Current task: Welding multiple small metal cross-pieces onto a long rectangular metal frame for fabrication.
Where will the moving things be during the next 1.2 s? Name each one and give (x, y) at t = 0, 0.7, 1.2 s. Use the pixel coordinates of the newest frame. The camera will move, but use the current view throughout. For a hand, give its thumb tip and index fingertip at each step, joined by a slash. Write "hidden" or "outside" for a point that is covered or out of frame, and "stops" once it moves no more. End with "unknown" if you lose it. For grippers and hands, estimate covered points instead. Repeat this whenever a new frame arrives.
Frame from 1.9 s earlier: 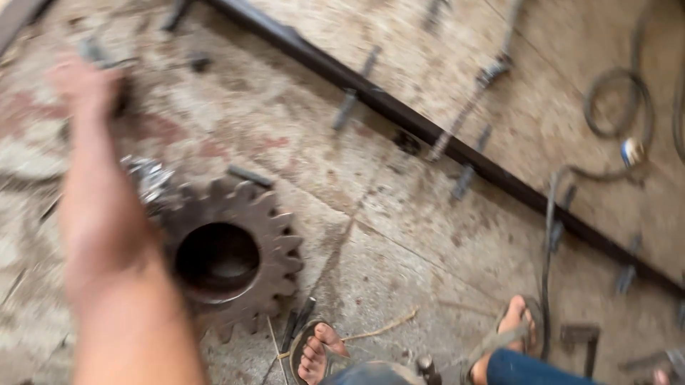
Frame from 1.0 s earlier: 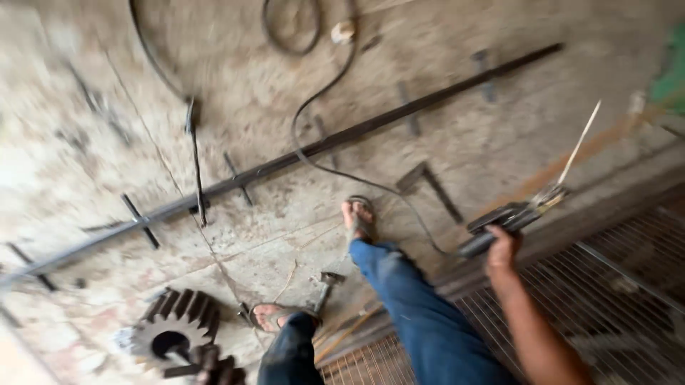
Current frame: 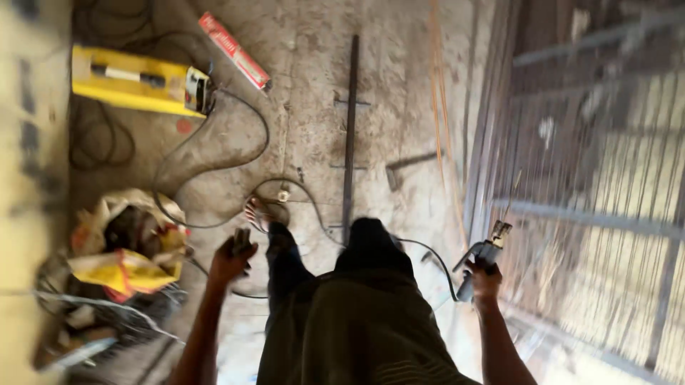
black welding electrode holder with rod: (484, 260) (370, 284) (306, 298)
bunch of short metal pieces: (241, 243) (290, 215) (279, 162)
left hand: (254, 245)/(248, 244) (294, 228)/(284, 226) (276, 172)/(274, 165)

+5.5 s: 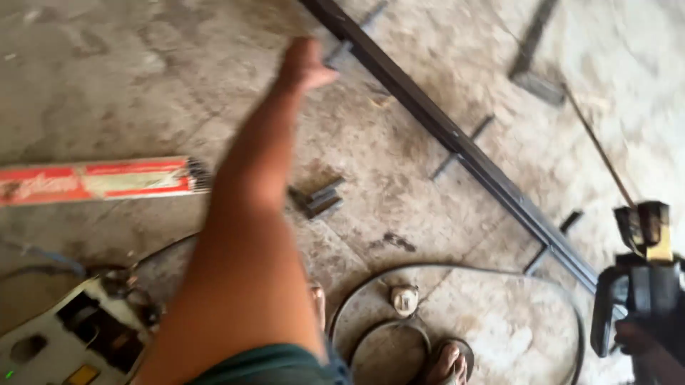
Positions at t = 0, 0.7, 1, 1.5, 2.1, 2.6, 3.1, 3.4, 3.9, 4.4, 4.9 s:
black welding electrode holder with rod: hidden (477, 145) (475, 146) (461, 143) (457, 139) (465, 108) (464, 109) (462, 111) (476, 102) (444, 150) (403, 157)
left hand: (336, 65)/(327, 48) (333, 62)/(326, 51) (327, 52)/(332, 60) (328, 53)/(332, 65) (332, 55)/(329, 59) (335, 56)/(322, 55) stops

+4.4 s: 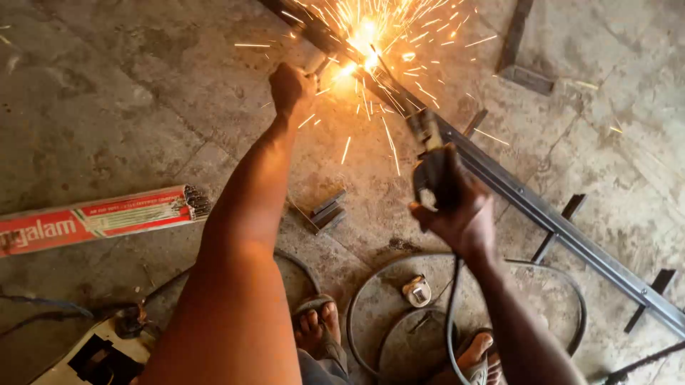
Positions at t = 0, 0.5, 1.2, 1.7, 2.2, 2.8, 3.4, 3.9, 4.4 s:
black welding electrode holder with rod: (435, 169) (394, 178) (391, 171) (391, 171) (441, 177) (458, 226) (427, 204) (601, 329) (541, 315)
left hand: (312, 75)/(300, 75) (315, 77)/(299, 77) (316, 81)/(300, 81) (314, 83)/(303, 81) (317, 84)/(310, 86) (310, 80)/(297, 76) (309, 97)/(302, 93) (335, 111)/(320, 85) (309, 221)/(304, 215)
right hand: (417, 202)/(438, 156) (384, 211)/(411, 155) (375, 205)/(411, 148) (375, 206)/(409, 148) (418, 210)/(464, 154) (452, 248)/(467, 204) (418, 233)/(441, 182) (584, 377)/(608, 301) (521, 348)/(557, 289)

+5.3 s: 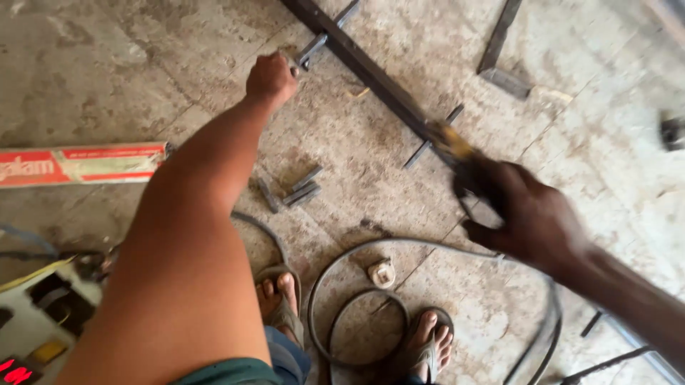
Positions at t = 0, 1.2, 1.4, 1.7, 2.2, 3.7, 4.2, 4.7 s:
black welding electrode holder with rod: (476, 176) (361, 115) (349, 112) (357, 92) (354, 104) (500, 299) (489, 290) (479, 288)
short metal cross-piece: (309, 50) (295, 62) hidden hidden hidden hidden (329, 67) (329, 67)
left hand: (297, 74)/(282, 74) (297, 83)/(294, 86) (293, 101)/(289, 105) (293, 149)/(279, 147) (252, 185)/(258, 181) (399, 156)/(393, 154) (395, 150)/(397, 158) (391, 150)/(397, 158)
right hand: (463, 226)/(475, 160) (348, 150)/(348, 123) (345, 154)/(353, 105) (342, 125)/(346, 95) (341, 143)/(351, 108) (482, 311)/(525, 289) (469, 306)/(510, 279) (462, 305)/(503, 277)

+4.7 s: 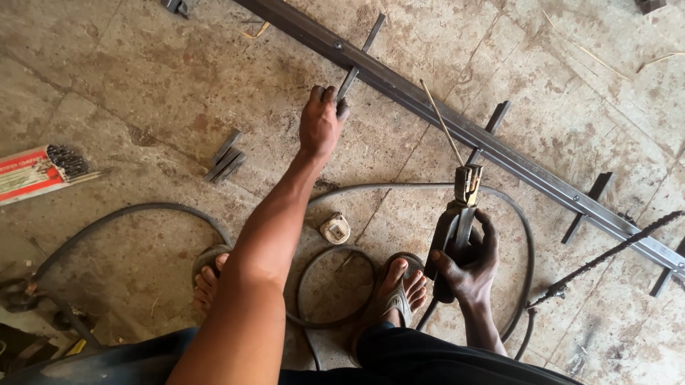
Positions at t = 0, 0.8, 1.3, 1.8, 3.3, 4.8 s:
black welding electrode holder with rod: (454, 230) (449, 229) (475, 184) (474, 159) (403, 186) (414, 194)
left hand: (329, 93)/(340, 101) (334, 95)/(341, 100) (339, 104)/(331, 103) stops
right hand: (436, 253)/(479, 211) (429, 254)/(472, 211) (457, 212)/(491, 160) (462, 192)/(460, 153) (398, 213)/(405, 166) (403, 221)/(403, 194)

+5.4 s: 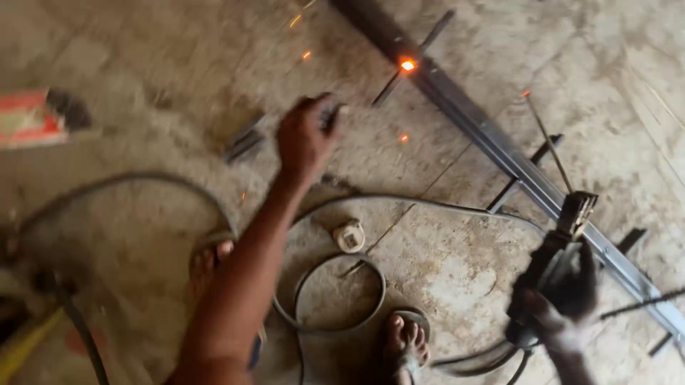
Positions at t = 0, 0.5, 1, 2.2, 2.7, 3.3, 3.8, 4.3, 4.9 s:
black welding electrode holder with rod: (551, 267) (549, 320) (550, 353) (532, 357) (530, 352) (531, 329) (531, 324) (573, 337) (518, 323)
short metal cross-piece: hidden (241, 132) (410, 182) (495, 181) (496, 190) (486, 182) stops
left hand: (338, 113)/(330, 108) (246, 151)/(226, 137) (401, 185)/(389, 201) (492, 197)/(478, 187) (498, 204)/(484, 183) (482, 199)/(467, 191) (481, 199)/(462, 195) (488, 199)/(469, 196) (486, 200)/(469, 197)
right hand: (529, 298)/(579, 242) (532, 335)/(570, 292) (549, 366)/(580, 331) (528, 368)/(559, 340) (524, 365)/(557, 337) (507, 339)/(555, 313) (505, 335)/(556, 310) (548, 346)/(594, 309) (494, 338)/(541, 311)

